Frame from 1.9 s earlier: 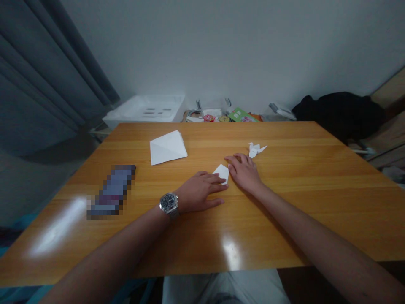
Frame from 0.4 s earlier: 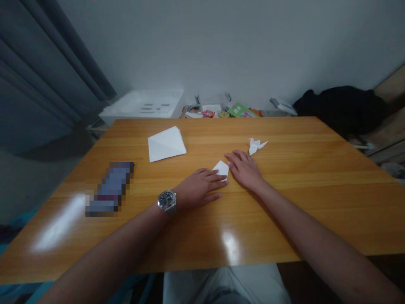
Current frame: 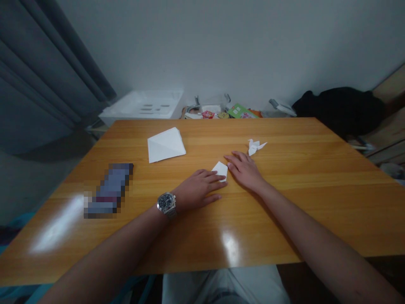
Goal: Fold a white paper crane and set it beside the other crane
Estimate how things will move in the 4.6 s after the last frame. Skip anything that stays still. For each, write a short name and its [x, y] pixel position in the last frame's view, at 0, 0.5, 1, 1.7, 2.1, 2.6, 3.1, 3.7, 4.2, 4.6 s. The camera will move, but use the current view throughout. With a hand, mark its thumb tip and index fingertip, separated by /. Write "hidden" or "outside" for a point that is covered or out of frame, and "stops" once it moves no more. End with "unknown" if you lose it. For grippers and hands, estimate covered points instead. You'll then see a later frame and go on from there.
left hand: [221, 197]/[228, 184] [220, 195]/[230, 181] [215, 186]/[221, 176] [214, 177]/[213, 177] [214, 175]/[213, 175] [218, 183]/[221, 176] [219, 188]/[224, 176] [221, 194]/[223, 177] stops
right hand: [229, 163]/[226, 157] [225, 173]/[223, 166] [225, 173]/[221, 169] [222, 178]/[217, 175] [222, 179]/[217, 177] [226, 173]/[219, 172] [227, 171]/[220, 171] [230, 171]/[222, 169] [233, 182]/[224, 171] [233, 182]/[224, 171]

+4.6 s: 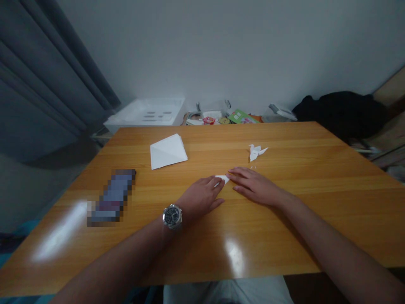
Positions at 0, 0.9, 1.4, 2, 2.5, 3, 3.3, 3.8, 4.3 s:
right hand: [235, 188]/[226, 177] [238, 182]/[228, 171] [237, 184]/[228, 172] [233, 192]/[224, 175] [233, 194]/[224, 176] [232, 199]/[222, 178] [233, 191]/[226, 171] [233, 189]/[228, 169] [231, 197]/[223, 175]

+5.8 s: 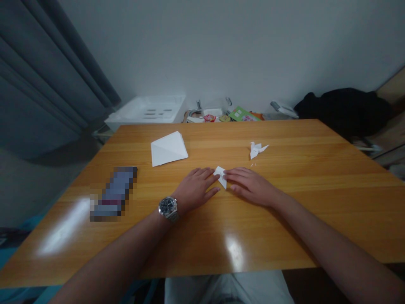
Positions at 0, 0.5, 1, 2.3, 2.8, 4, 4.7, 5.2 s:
partly folded white origami paper: [220, 177] [222, 176] [222, 177] [224, 183] [221, 186] [224, 186] stops

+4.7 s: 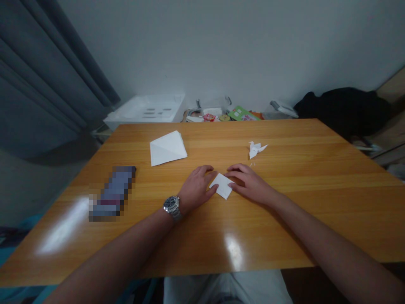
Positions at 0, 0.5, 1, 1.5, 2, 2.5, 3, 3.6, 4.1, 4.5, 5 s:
left hand: [217, 185]/[218, 173] [216, 184]/[220, 180] [221, 185]/[221, 179] [223, 187]/[222, 176] [225, 195]/[226, 191] [224, 203]/[228, 193] [225, 206]/[228, 195] [226, 202]/[229, 194] [225, 205]/[229, 194] [226, 202]/[228, 195] [222, 181]/[221, 177]
right hand: [230, 184]/[223, 177] [235, 184]/[227, 179] [232, 182]/[230, 183] [228, 182]/[225, 176] [228, 180]/[226, 177] [228, 178]/[226, 175] [227, 180]/[223, 174] [227, 180]/[227, 176] stops

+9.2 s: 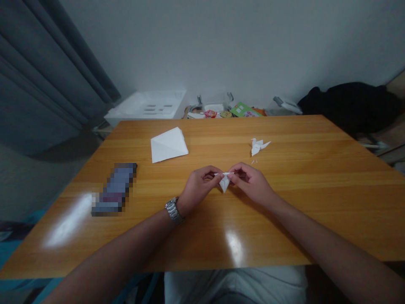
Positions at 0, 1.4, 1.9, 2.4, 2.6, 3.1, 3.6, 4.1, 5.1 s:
left hand: [225, 175]/[224, 177] [222, 175]/[222, 178] [225, 176]/[223, 179] [223, 174]/[221, 175] [222, 172]/[221, 175] [223, 173]/[220, 177] [223, 178]/[223, 169] [221, 171]/[220, 174] [219, 179]/[220, 185]
right hand: [229, 175]/[229, 175] [228, 177]/[228, 180] [229, 178]/[228, 182] [229, 176]/[227, 178] [231, 175]/[229, 177] [230, 175]/[229, 176] [230, 174]/[230, 175] [227, 182]/[231, 171] [227, 184]/[221, 178]

